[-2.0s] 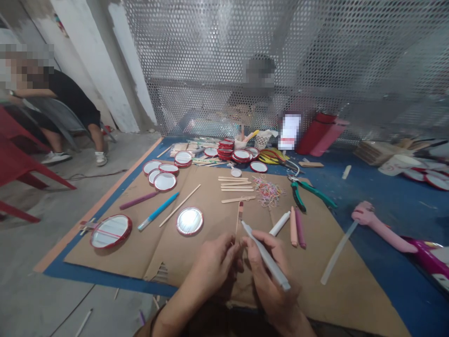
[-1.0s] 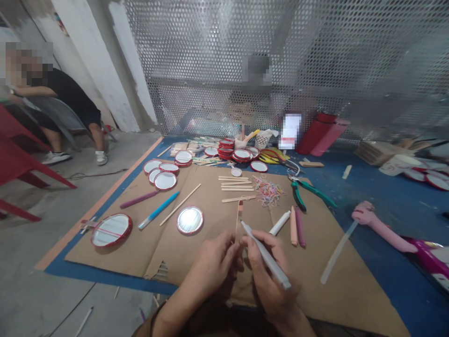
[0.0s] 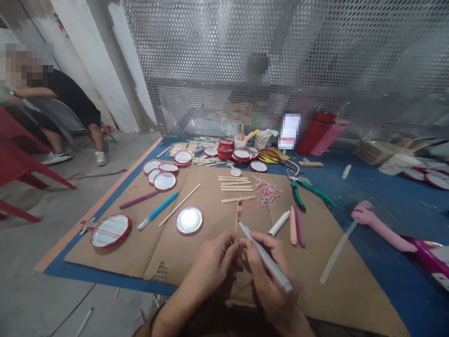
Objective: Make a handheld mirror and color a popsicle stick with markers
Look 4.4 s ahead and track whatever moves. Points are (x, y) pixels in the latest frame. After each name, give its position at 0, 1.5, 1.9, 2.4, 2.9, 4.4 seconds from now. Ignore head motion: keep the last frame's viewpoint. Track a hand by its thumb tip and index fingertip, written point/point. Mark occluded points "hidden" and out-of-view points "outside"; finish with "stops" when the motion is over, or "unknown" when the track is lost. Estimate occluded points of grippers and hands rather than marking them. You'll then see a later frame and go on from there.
white marker: (266, 256) (268, 255) (267, 256) (264, 253) (266, 256) (273, 264)
right hand: (248, 245)/(249, 236) (252, 242)/(252, 236) (251, 244)/(250, 235) (250, 244)/(249, 235) (251, 244)/(249, 236) (259, 248)/(255, 242)

